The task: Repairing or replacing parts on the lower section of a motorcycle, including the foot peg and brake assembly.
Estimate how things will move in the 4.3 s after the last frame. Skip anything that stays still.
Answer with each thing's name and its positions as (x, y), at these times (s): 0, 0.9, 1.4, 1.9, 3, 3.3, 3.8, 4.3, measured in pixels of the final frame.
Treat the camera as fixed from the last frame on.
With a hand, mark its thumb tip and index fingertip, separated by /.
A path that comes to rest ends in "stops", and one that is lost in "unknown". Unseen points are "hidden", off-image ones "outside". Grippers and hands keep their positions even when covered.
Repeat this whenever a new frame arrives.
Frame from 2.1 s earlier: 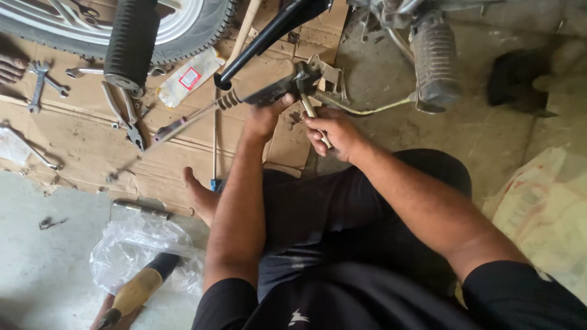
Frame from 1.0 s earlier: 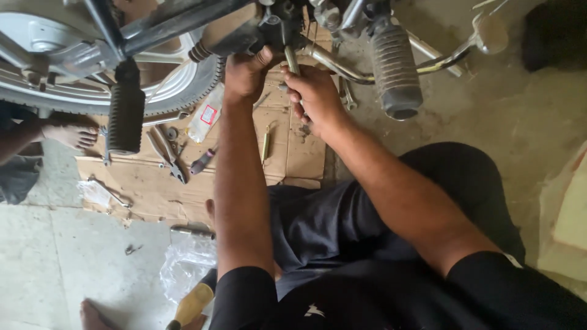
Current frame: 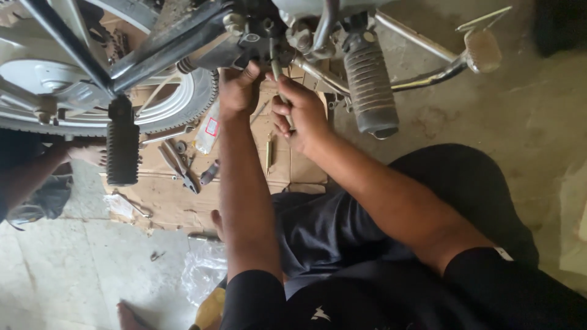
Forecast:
brake pedal assembly with rod: (248, 48) (254, 43) (259, 55) (247, 69) (226, 69) (222, 51) (239, 42) (243, 36)
metal pivot shaft: (278, 75) (279, 73) (276, 98) (270, 123) (244, 115) stops
metal-handled hammer: hidden hidden hidden hidden hidden hidden outside (353, 126)
left hand: (254, 65)/(248, 43) (261, 64)/(262, 53) (255, 109)/(278, 101) (243, 107)/(275, 85) (228, 112)/(272, 77) (225, 98)/(263, 62) (243, 86)/(275, 59) (249, 87)/(287, 57)
right hand: (282, 80)/(268, 81) (278, 78)/(275, 86) (267, 82)/(260, 84) (260, 105)/(260, 105) (375, 65)/(377, 37) (420, 62)/(419, 50) (550, 173)/(549, 181) (362, 158)/(367, 148)

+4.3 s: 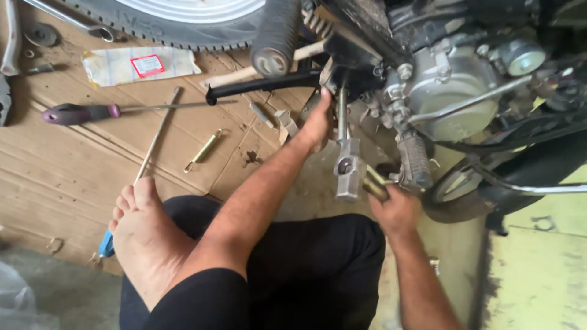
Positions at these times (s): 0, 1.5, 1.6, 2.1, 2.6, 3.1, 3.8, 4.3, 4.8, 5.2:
brake pedal assembly with rod: (353, 66) (342, 67) (347, 66) (340, 67) (327, 65) (336, 76) (320, 77) (320, 76) (283, 126) (287, 164)
metal pivot shaft: (343, 112) (343, 112) (343, 112) (343, 112) (343, 112) (343, 112) (344, 118) (332, 114) (309, 158) (315, 155)
metal-handled hammer: (358, 174) (328, 181) (321, 196) (294, 176) (296, 178) (295, 181) (277, 200) stops
left hand: (322, 92)/(348, 101) (320, 84)/(342, 107) (325, 84)/(343, 97) (327, 84)/(343, 99) (317, 81)/(335, 87) (323, 88)/(339, 94) (310, 109)/(307, 90) (323, 92)/(326, 87) (273, 147)/(281, 133) (270, 142)/(284, 126)
right hand: (371, 198)/(383, 194) (354, 189)/(357, 190) (351, 186)/(356, 193) (343, 182)/(352, 191) (322, 193)/(323, 189) (311, 169)/(310, 171) (340, 121)/(330, 130) (329, 117)/(318, 124) (305, 167)/(295, 167) (312, 180)/(302, 194)

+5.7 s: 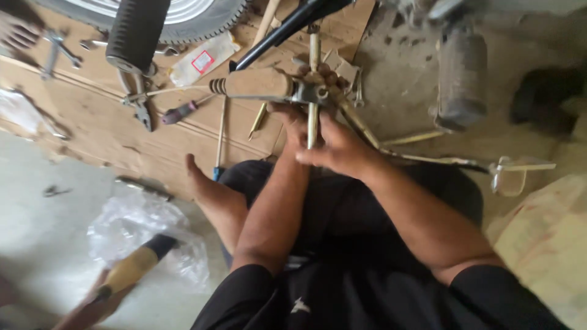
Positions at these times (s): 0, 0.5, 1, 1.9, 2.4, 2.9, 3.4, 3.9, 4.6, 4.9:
brake pedal assembly with rod: (298, 90) (290, 97) (306, 113) (327, 104) (331, 98) (334, 93) (342, 85) (327, 70) (343, 49) (336, 40)
metal pivot shaft: (314, 96) (280, 97) (296, 70) (305, 48) (308, 40) (299, 36) (305, 28) (298, 19) outside (327, 0)
black centre stand: (284, 32) (284, 32) (284, 32) (291, 53) (301, 51) (296, 52) (297, 48) (313, 34) (328, 10) (291, 59)
left hand: (270, 111)/(306, 79) (258, 114)/(294, 79) (279, 119)/(319, 95) (300, 19)/outside (309, 12)/outside (304, 13)/outside (300, 12)/outside (304, 8)/outside outside (331, 3)/outside
right hand: (300, 156)/(299, 118) (283, 153)/(329, 78) (299, 134)/(311, 89) (313, 124)/(323, 96) (317, 116)/(328, 93) (316, 116)/(325, 86) (324, 112)/(336, 81) (324, 100)/(331, 83) (337, 85)/(344, 70) (332, 75)/(338, 69)

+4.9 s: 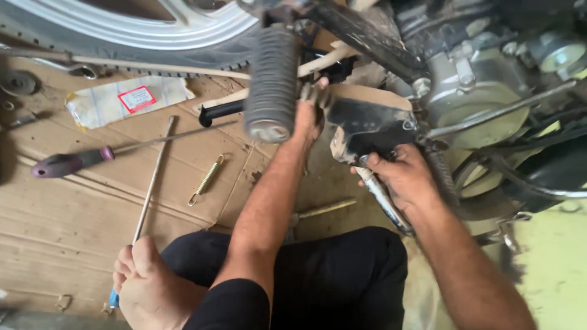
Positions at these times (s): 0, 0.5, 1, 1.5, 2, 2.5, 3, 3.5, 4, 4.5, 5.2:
brake pedal assembly with rod: (371, 128) (386, 130) (381, 106) (377, 109) (372, 113) (372, 114) (364, 128) (365, 133) (366, 148) (367, 137) (368, 130)
black centre stand: (234, 108) (277, 97) (277, 93) (282, 80) (269, 89) (265, 86) (270, 100) (257, 96) (250, 103) (254, 100) (254, 94)
left hand: (323, 84)/(315, 78) (317, 79)/(330, 82) (305, 76)/(303, 63) (314, 66)/(316, 66) (302, 74)/(305, 72) (304, 72)/(304, 69) (308, 82)/(314, 82) (291, 78)/(301, 70) (283, 84)/(297, 74) (239, 89)/(250, 91) (247, 88)/(254, 83)
right hand: (368, 157)/(362, 150) (374, 156)/(388, 149) (386, 129)/(371, 142) (381, 128)/(361, 148) (376, 132)/(363, 146) (375, 134)/(379, 137) (354, 153)/(366, 146) (349, 151)/(358, 145) (352, 158)/(360, 150) (351, 154)/(363, 143) (352, 147)/(359, 136)

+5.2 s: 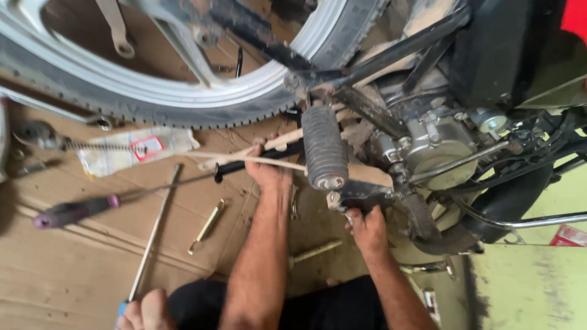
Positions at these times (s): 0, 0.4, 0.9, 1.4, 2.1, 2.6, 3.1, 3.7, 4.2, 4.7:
brake pedal assembly with rod: (362, 191) (360, 197) (360, 191) (363, 180) (337, 186) (345, 182) (346, 185) (348, 183) (353, 188) (356, 185)
metal pivot shaft: hidden (343, 157) hidden hidden (346, 154) (361, 156) (364, 158) (368, 155) (371, 164) (372, 158)
black centre stand: (266, 154) (266, 156) (255, 156) (274, 147) (324, 143) (325, 137) (358, 133) (324, 145) (347, 148) (326, 140)
left hand: (256, 146)/(263, 142) (255, 145)/(264, 139) (247, 141)/(253, 132) (230, 159)/(235, 146) (275, 162)/(265, 137) (271, 146)/(252, 138) (296, 136)/(276, 128) (272, 153)/(251, 148) (281, 154)/(281, 112) (269, 146)/(257, 118)
right hand: (350, 206)/(353, 196) (348, 213)/(351, 205) (350, 208)/(350, 200) (352, 196)/(353, 191) (336, 206)/(341, 194) (351, 200)/(357, 185) (356, 203)/(361, 190) (360, 206)/(364, 198) (365, 208)/(365, 193) (364, 207)/(365, 192)

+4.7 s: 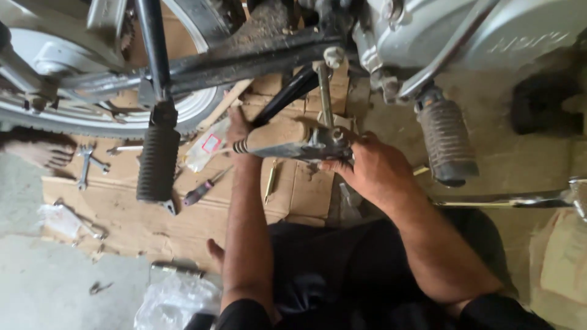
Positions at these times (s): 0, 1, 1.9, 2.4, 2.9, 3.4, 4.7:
brake pedal assembly with rod: (307, 144) (337, 166) (309, 148) (307, 146) (304, 146) (305, 144) (321, 144)
metal pivot shaft: (326, 96) (343, 123) (330, 107) (327, 107) stops
black centre stand: (283, 99) (293, 139) (293, 105) (282, 97) (269, 92) (252, 106) (271, 106)
left hand: (263, 123)/(241, 106) (164, 104)/(174, 103) (272, 135)/(267, 129) (262, 115)/(241, 108) (257, 102)/(223, 103) (265, 118)/(239, 127) (304, 87)/(310, 81)
right hand: (322, 167)/(341, 140) (345, 191)/(363, 171) (322, 174)/(339, 151) (318, 174)/(340, 152) (317, 172)/(342, 156) (321, 170)/(344, 155) (325, 171)/(341, 152)

